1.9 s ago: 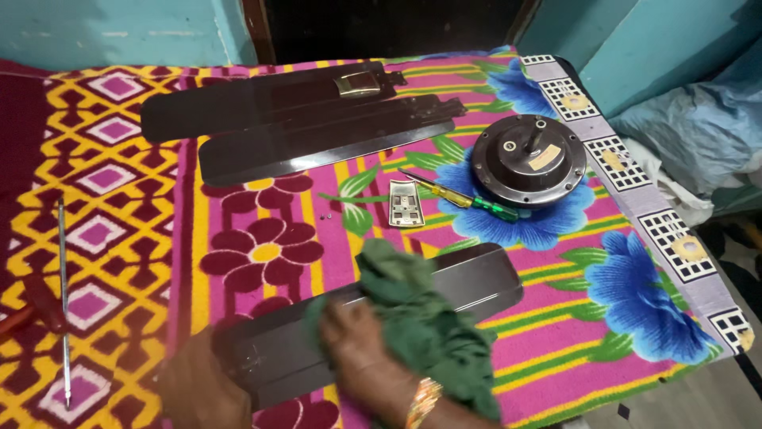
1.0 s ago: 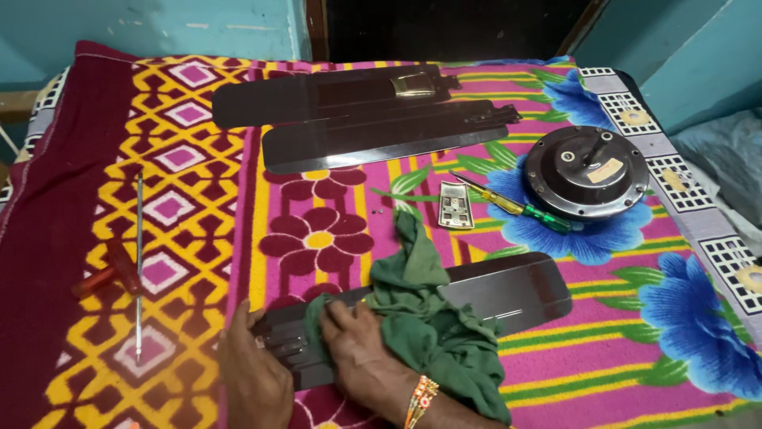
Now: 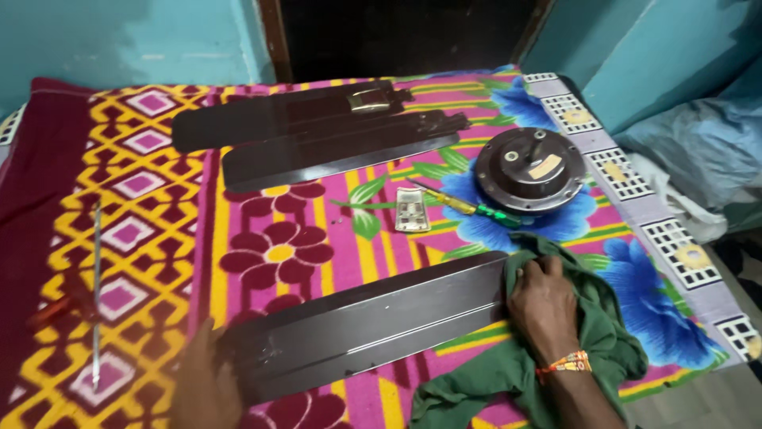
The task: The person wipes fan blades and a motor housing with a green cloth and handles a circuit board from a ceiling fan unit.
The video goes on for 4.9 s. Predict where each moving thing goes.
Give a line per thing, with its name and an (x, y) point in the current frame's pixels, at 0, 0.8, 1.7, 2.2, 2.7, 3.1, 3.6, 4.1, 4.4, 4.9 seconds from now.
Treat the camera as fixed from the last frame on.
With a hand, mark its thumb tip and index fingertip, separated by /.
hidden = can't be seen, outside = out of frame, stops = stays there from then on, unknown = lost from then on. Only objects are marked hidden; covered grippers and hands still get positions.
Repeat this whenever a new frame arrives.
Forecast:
green cloth: (586, 324) (620, 334) (469, 334) (437, 332) (457, 325) (463, 324) (456, 325) (424, 326) stops
dark brown fan blade: (375, 324) (416, 306) (459, 292) stops
left hand: (214, 356)/(201, 318) (265, 339)/(268, 293) (320, 334)/(314, 294) (311, 334)/(316, 296) (311, 330)/(315, 295) (310, 331)/(315, 294) (309, 333)/(312, 291) (307, 333)/(298, 271) (304, 333)/(294, 268) (304, 334)/(291, 265)
right hand: (519, 271)/(523, 268) (570, 283)/(570, 276) (386, 351)/(381, 337) (351, 360)/(338, 345) (372, 359)/(358, 330) (398, 352)/(381, 324) (383, 355)/(365, 328) (338, 349)/(315, 312) (338, 345)/(310, 310) (337, 345)/(310, 314)

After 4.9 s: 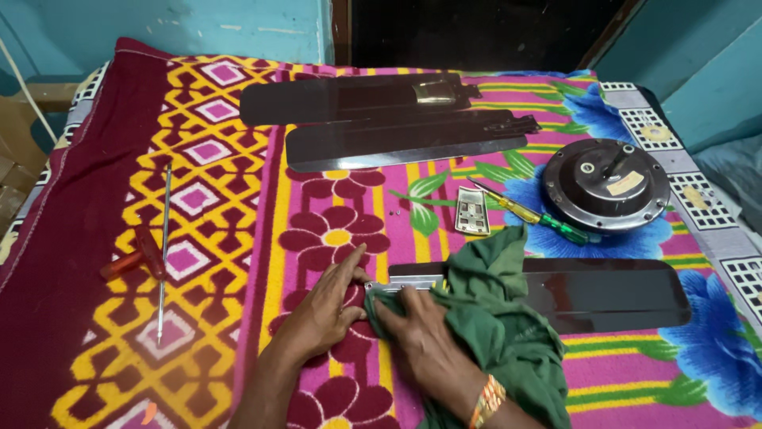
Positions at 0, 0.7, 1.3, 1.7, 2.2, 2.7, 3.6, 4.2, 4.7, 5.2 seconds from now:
green cloth: (494, 324) (492, 324) (503, 328) (494, 329) (530, 333) (514, 326) (523, 323) (517, 324) stops
left hand: (366, 315)/(362, 245) (366, 317)/(360, 244) (366, 316)/(358, 242) (366, 314)/(361, 243) (378, 319)/(379, 276) (383, 315)/(381, 281) stops
right hand: (401, 332)/(377, 297) (403, 334)/(377, 300) (419, 328)/(400, 290) (402, 333)/(382, 305) (455, 355)/(432, 309) (428, 329)/(403, 286) (434, 323)/(418, 280) (431, 336)/(411, 291) (434, 320)/(420, 284) (432, 337)/(410, 291)

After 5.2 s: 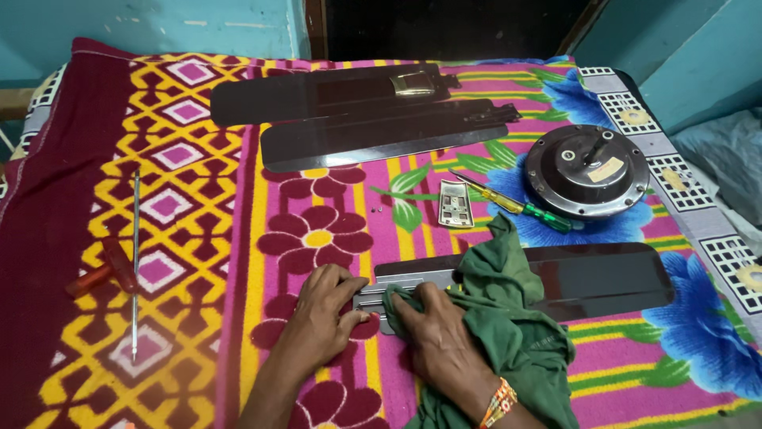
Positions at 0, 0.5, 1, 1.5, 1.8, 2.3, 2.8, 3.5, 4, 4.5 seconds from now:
green cloth: (502, 322) (506, 322) (510, 319) (517, 304) (538, 308) (543, 326) (527, 315) (538, 294) (542, 293) (545, 297)
dark brown fan blade: (519, 286) (521, 288) (522, 287) (519, 288) (521, 287) (517, 287) (515, 282) (528, 275) stops
right hand: (418, 338)/(394, 292) (422, 340)/(399, 294) (419, 315)/(396, 278) (419, 303)/(392, 280) (451, 304)/(427, 279) (468, 350)/(430, 320) (446, 338)/(418, 314) (474, 341)/(442, 311) (462, 340)/(438, 297) (465, 320)/(437, 285)

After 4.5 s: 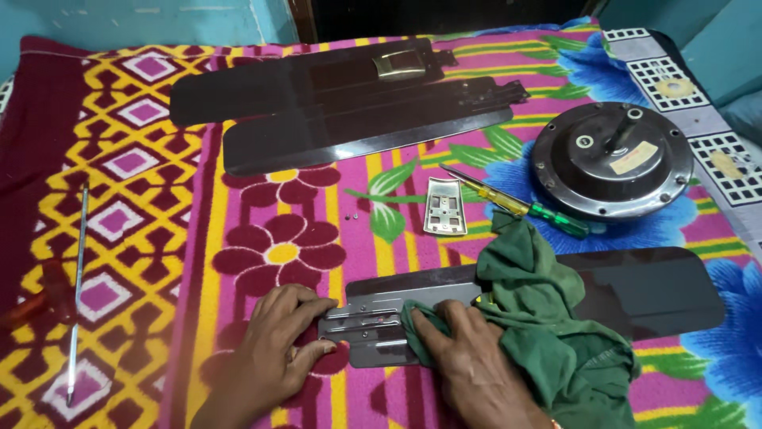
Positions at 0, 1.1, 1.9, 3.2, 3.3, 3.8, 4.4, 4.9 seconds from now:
green cloth: (548, 330) (586, 346) (578, 342) (548, 408) (551, 413) (540, 423) (517, 419) (521, 402)
dark brown fan blade: (524, 304) (541, 334) (521, 315) stops
small metallic blade cover plate: (444, 207) (444, 207) (435, 237) (378, 407) (378, 407) (375, 404) (373, 389) (377, 347)
left hand: (332, 348)/(327, 303) (357, 302)/(350, 260) (406, 228)/(400, 230) outside/(353, 381) outside/(350, 381) outside/(367, 376) (341, 374)/(398, 344) (342, 308)/(402, 311)
right hand: (449, 356)/(415, 312) (494, 351)/(496, 305) (579, 356)/(592, 324) outside/(418, 385) outside/(413, 383) outside outside outside/(359, 381)

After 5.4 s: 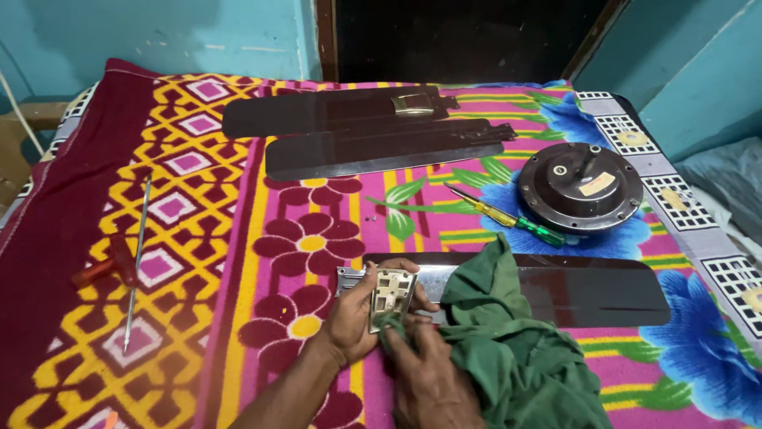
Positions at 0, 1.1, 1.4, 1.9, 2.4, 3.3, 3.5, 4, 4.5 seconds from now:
small metallic blade cover plate: (392, 298) (391, 290) (391, 288) (386, 297) (386, 296) (386, 306) (385, 304) (374, 291) (384, 295)
left hand: (370, 260)/(415, 270) (362, 261)/(412, 251) (367, 262)/(412, 252) (363, 261)/(407, 253) (363, 263)/(404, 257) (366, 267)/(408, 270) (366, 267)/(406, 270) (348, 260)/(390, 253) (363, 265)/(404, 261)
right hand: (405, 372)/(387, 330) (395, 356)/(383, 301) (395, 356)/(379, 298) (411, 333)/(404, 279) (412, 340)/(405, 278) (410, 332)/(401, 279) (410, 324)/(396, 276) (401, 360)/(384, 309) (402, 353)/(393, 298)

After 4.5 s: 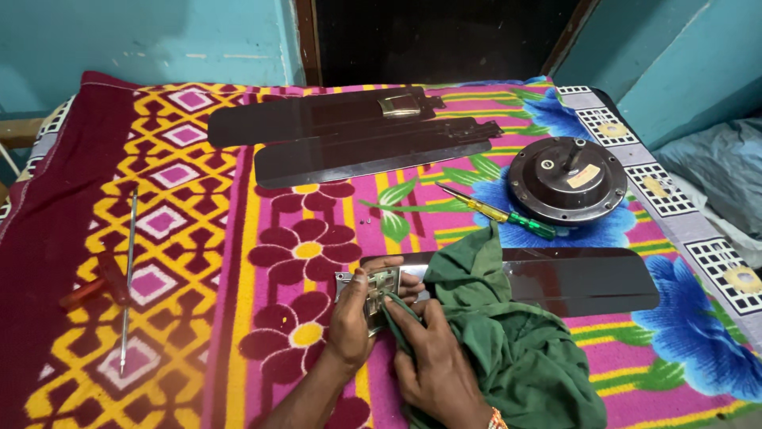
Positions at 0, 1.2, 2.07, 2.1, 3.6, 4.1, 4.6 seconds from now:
green cloth: (498, 328) (492, 334) (491, 354) (492, 354) (487, 367) (479, 365) outside
small metallic blade cover plate: (381, 297) (375, 304) (373, 338) (372, 338) (376, 348) (360, 351) (356, 351)
left hand: (358, 269)/(398, 261) (356, 291)/(390, 269) (344, 316)/(384, 297) (343, 318)/(382, 298) (347, 356)/(378, 302) (316, 331)/(364, 297) (320, 326)/(363, 299)
right hand: (403, 352)/(391, 298) (407, 351)/(390, 305) (403, 391)/(377, 354) (401, 393)/(375, 356) (421, 394)/(392, 357) (458, 410)/(435, 374) (588, 390)/(552, 349)

